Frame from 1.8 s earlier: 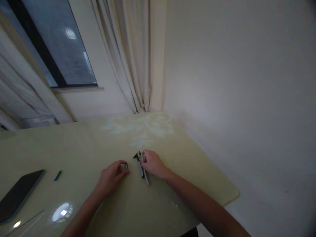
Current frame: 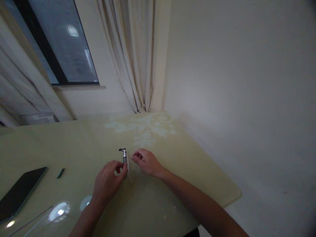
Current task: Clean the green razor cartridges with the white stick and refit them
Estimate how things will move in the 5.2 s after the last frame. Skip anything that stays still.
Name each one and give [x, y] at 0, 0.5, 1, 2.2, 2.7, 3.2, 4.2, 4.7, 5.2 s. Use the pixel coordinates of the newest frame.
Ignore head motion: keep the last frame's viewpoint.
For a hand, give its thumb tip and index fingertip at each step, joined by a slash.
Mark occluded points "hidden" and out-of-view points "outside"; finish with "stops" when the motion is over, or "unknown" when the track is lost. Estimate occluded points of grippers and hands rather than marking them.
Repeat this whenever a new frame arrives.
silver and black razor handle: [125, 159] [138, 160] [142, 169] [140, 179] [139, 180] [139, 181] [162, 149] [168, 142] [168, 143]
green razor cartridge: [122, 149] [130, 157] [132, 168] [132, 172] [132, 172] [131, 171] [145, 165] [157, 151] [159, 152]
left hand: [126, 164]/[123, 171] [130, 166]/[126, 158] [133, 178]/[134, 164] [135, 190]/[139, 174] [135, 192]/[139, 174] [134, 192]/[138, 174] [148, 172]/[146, 162] [157, 154]/[155, 150] [159, 155]/[157, 151]
right hand: [131, 158]/[132, 158] [134, 163]/[136, 170] [138, 168]/[137, 179] [140, 174]/[142, 191] [139, 175]/[142, 192] [139, 175]/[143, 192] [160, 141]/[158, 150] [167, 135]/[165, 142] [168, 135]/[165, 142]

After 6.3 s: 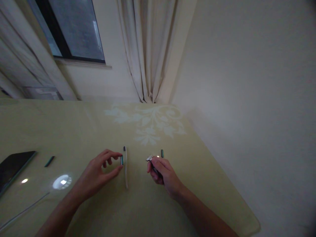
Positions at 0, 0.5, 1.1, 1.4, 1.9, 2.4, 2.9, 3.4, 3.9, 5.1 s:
silver and black razor handle: [155, 169] [151, 170] [153, 172] [153, 173] [154, 172] [154, 173] [151, 180] [148, 181] [147, 181] [145, 184]
green razor cartridge: [121, 161] [139, 175] [140, 178] [139, 179] [140, 178] [140, 178] [132, 170] [135, 173] [137, 175] [136, 176]
left hand: [122, 166]/[122, 157] [136, 180]/[139, 168] [137, 185]/[142, 168] [140, 183]/[143, 169] [138, 181]/[145, 169] [140, 182]/[145, 168] [135, 177]/[137, 162] [135, 181]/[139, 165] [137, 187]/[143, 168] [135, 187]/[143, 169]
right hand: [152, 157]/[149, 171] [141, 174]/[145, 177] [141, 177]/[145, 178] [140, 178]/[145, 180] [141, 178]/[146, 180] [140, 176]/[145, 179] [149, 172]/[146, 192] [147, 172]/[149, 191] [146, 173]/[147, 192] [145, 176]/[142, 196]

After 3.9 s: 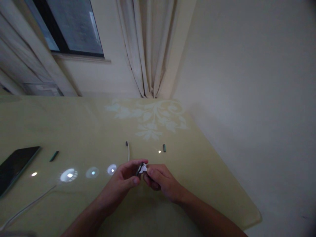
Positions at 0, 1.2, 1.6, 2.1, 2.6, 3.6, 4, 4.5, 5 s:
left hand: [140, 180]/[145, 162] [138, 181]/[146, 163] [138, 180]/[146, 162] [138, 180]/[146, 162] [140, 181]/[147, 163] [142, 184]/[145, 163] [143, 185]/[146, 163] [144, 187]/[146, 165] [140, 181]/[145, 161]
right hand: [149, 167]/[150, 185] [148, 170]/[146, 190] [147, 172]/[142, 190] [148, 173]/[142, 192] [148, 174]/[143, 192] [148, 173]/[142, 192] [147, 174]/[143, 193] [146, 174]/[143, 193] [147, 171]/[143, 190]

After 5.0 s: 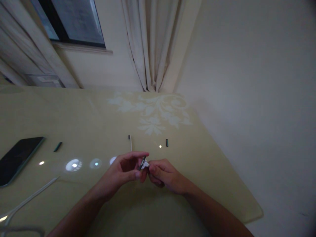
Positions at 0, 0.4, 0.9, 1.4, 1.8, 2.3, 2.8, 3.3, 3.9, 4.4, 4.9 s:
silver and black razor handle: [151, 169] [151, 167] [157, 160] [153, 169] [152, 167] [170, 143] [179, 140] [179, 144] [178, 146] hidden hidden
green razor cartridge: [142, 163] [142, 163] [148, 156] [142, 166] [141, 165] [164, 135] [173, 134] [176, 133] stops
white toothbrush-like stick: [131, 147] [131, 147] [131, 147] [131, 147] [131, 147] [131, 147] [135, 156] [144, 159] [156, 165] [195, 151] [195, 146]
left hand: [143, 174]/[147, 155] [143, 173]/[145, 158] [142, 170]/[143, 145] [146, 176]/[149, 161] [146, 176]/[149, 160] [135, 150]/[127, 160] [132, 156]/[129, 164] [139, 159]/[133, 167] [144, 164]/[140, 171] [157, 154]/[157, 154] [164, 144]/[163, 140]
right hand: [150, 165]/[145, 183] [150, 166]/[143, 183] [156, 158]/[146, 170] [147, 174]/[147, 181] [146, 173]/[145, 181] [166, 143]/[160, 142] [178, 142]/[177, 140] [176, 141]/[179, 140] [174, 137]/[176, 138] [175, 132]/[173, 140] [180, 128]/[177, 133]

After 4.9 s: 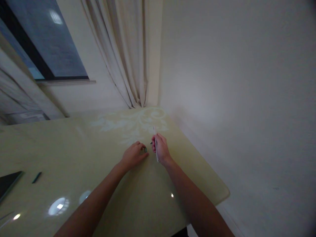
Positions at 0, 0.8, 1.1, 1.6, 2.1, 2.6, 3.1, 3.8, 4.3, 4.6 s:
green razor cartridge: [145, 150] [126, 167] [126, 167] [123, 164] [127, 166] [124, 163] [122, 161] [121, 162] stops
white toothbrush-like stick: [156, 145] [128, 151] [126, 148] [127, 146] [123, 151] [117, 152] [119, 151] [118, 153] [117, 154] [115, 156]
left hand: [146, 153]/[146, 150] [129, 172]/[125, 165] [129, 173]/[127, 162] [127, 170]/[124, 159] [130, 172]/[128, 160] [127, 169]/[126, 157] [125, 168]/[125, 156] [124, 167]/[124, 155] stops
right hand: [153, 134]/[153, 140] [129, 167]/[133, 171] [128, 169]/[132, 171] [137, 151]/[136, 164] [127, 161]/[132, 168] [131, 158]/[129, 168] [131, 160]/[130, 165] [128, 163]/[130, 173] [128, 162]/[129, 173] [126, 163]/[130, 176]

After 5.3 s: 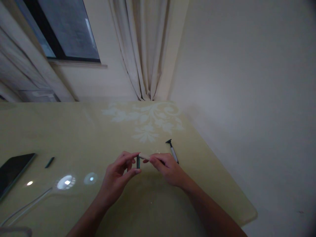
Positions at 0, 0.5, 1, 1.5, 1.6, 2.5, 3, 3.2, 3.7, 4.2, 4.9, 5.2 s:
white toothbrush-like stick: [155, 161] [153, 165] [154, 162] [153, 168] [154, 163] [152, 166] [154, 161] [154, 163] [155, 159] [153, 165] stops
right hand: [147, 160]/[143, 168] [146, 162]/[144, 173] [147, 161]/[144, 170] [144, 164]/[147, 177] [146, 162]/[147, 173] [145, 163]/[146, 175] [146, 159]/[145, 168] [146, 161]/[147, 172] [149, 158]/[144, 163] [145, 164]/[149, 175] [146, 163]/[151, 175] [145, 164]/[147, 175]

